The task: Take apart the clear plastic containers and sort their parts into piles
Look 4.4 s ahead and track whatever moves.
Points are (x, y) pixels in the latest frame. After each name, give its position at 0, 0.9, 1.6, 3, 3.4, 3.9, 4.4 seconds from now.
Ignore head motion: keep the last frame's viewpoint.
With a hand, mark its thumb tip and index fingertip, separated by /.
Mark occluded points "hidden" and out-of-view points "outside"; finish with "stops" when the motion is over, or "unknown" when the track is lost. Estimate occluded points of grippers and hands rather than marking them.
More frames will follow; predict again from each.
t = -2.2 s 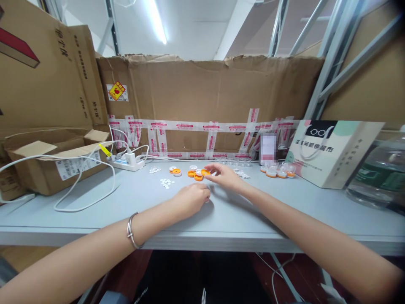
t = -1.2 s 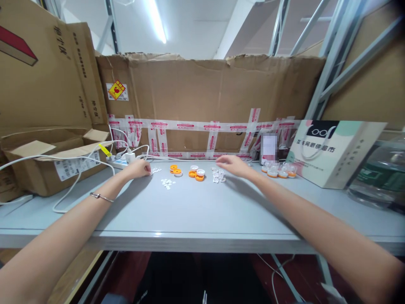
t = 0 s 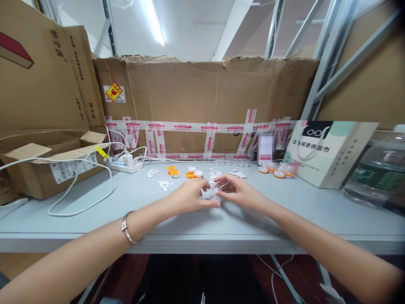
clear plastic dome lid: (214, 193) (212, 184) (210, 157) hidden hidden hidden hidden
small white plastic mechanism: (214, 195) (211, 193) (210, 192) (209, 177) (206, 174) (209, 177) (209, 179)
left hand: (219, 205)/(210, 193) (214, 206)/(211, 200) (215, 207)/(211, 199) (208, 185)/(207, 174) (203, 176)/(208, 173) (204, 179)/(209, 176) (207, 181)/(209, 181)
right hand: (218, 193)/(216, 184) (213, 189)/(211, 180) (208, 162)/(207, 158) (209, 172)/(207, 181) (208, 170)/(198, 176) (209, 175)/(202, 176) (206, 177)/(206, 181)

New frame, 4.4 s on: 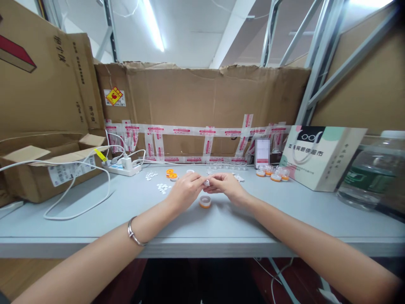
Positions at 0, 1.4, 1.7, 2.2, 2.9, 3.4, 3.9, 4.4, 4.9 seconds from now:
small white plastic mechanism: (207, 182) (205, 180) (206, 180) (206, 181) (207, 182) (210, 178) (218, 172) hidden hidden
left hand: (205, 184)/(207, 185) (203, 182)/(205, 179) (202, 184)/(204, 180) (203, 184)/(205, 182) (200, 186)/(204, 182) (201, 183)/(201, 182) (200, 182)/(200, 179) (204, 186)/(203, 181) (210, 199)/(203, 195)
right hand: (204, 180)/(204, 184) (206, 177)/(200, 178) (207, 177)/(202, 176) (207, 177)/(203, 180) (208, 180)/(202, 180) (209, 176)/(211, 178) (214, 170)/(217, 173) (223, 171)/(225, 171) (234, 173)/(240, 175)

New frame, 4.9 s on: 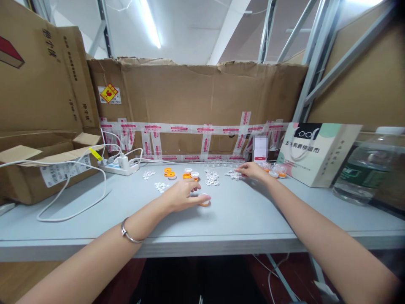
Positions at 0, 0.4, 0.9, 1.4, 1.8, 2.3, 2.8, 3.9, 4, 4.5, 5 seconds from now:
white round plastic insert: (205, 198) (203, 197) (204, 198) (205, 176) (195, 181) stops
left hand: (208, 198)/(202, 193) (208, 209)/(200, 200) (205, 209)/(201, 204) (205, 208)/(206, 201) (205, 207)/(205, 201) (203, 202)/(201, 201) (200, 203)/(196, 207) (186, 187)/(185, 189) (199, 205)/(197, 195) (204, 206)/(199, 201) (202, 205)/(199, 201)
right hand: (233, 171)/(238, 173) (205, 205)/(205, 196) (205, 204)/(207, 199) (205, 180)/(201, 177) (195, 185)/(197, 178) (207, 207)/(203, 200) (204, 209)/(204, 204) (203, 206)/(199, 201) (204, 206)/(199, 200) (203, 202)/(202, 202) (205, 202)/(206, 205)

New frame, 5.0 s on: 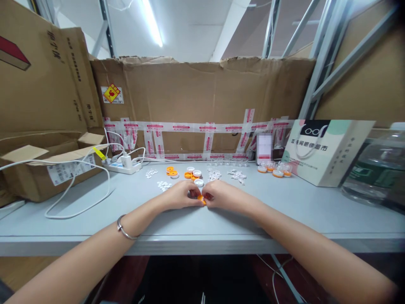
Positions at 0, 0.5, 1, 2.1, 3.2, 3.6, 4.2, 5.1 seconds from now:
orange container base: (202, 200) (203, 199) (203, 199) (203, 200) (203, 200) (203, 199) (205, 193) (175, 166)
left hand: (204, 204)/(202, 200) (203, 189)/(203, 188) unknown
right hand: (207, 202)/(209, 204) (203, 185)/(203, 186) (204, 184)/(205, 185) (206, 207)/(205, 201) (205, 207)/(202, 200) (205, 206)/(202, 197) (206, 202)/(205, 192) (205, 182)/(201, 176)

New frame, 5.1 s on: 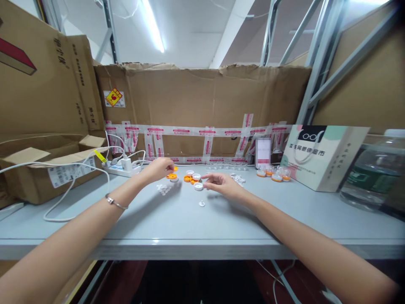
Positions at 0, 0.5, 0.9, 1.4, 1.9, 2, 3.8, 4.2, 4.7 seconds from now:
small white disc: (202, 203) (202, 203) (200, 200) (145, 177) (148, 181) (148, 181) hidden hidden hidden
left hand: (173, 172)/(174, 173) (184, 176)/(186, 180) (196, 195)/(198, 199) (143, 178)/(143, 179) (144, 182)/(146, 183) (145, 182)/(147, 183) (148, 186)/(151, 187) (147, 188)/(149, 188) (151, 172)/(153, 174)
right hand: (203, 185)/(200, 180) (205, 184)/(204, 184) (206, 184)/(205, 185) (207, 182)/(207, 184) (207, 182)/(207, 185) (207, 182)/(207, 185) (259, 165)/(256, 164) (266, 160)/(262, 156) (261, 171)/(260, 169)

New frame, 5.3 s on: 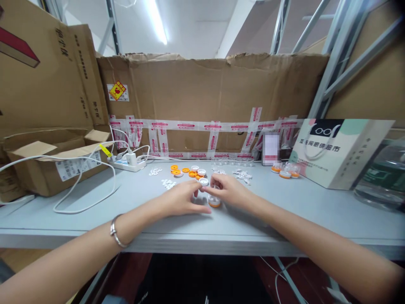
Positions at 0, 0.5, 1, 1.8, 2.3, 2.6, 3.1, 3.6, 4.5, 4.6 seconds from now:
clear plastic dome lid: (215, 195) (211, 190) (208, 156) hidden hidden hidden hidden hidden hidden hidden
small white plastic mechanism: (215, 198) (211, 196) (210, 194) (209, 193) (210, 194) (214, 187) (213, 180) stops
left hand: (210, 212)/(201, 197) (214, 207)/(208, 204) (216, 207)/(208, 205) (214, 206)/(206, 203) (211, 208)/(206, 208) (214, 208)/(211, 204) (211, 189)/(212, 177) (209, 181)/(212, 176) stops
right hand: (204, 189)/(213, 191) (208, 190)/(209, 188) (206, 159)/(207, 156) (209, 200)/(211, 199) (209, 199)/(209, 200) (212, 190)/(209, 191) (211, 185)/(214, 185) (212, 177)/(209, 178) stops

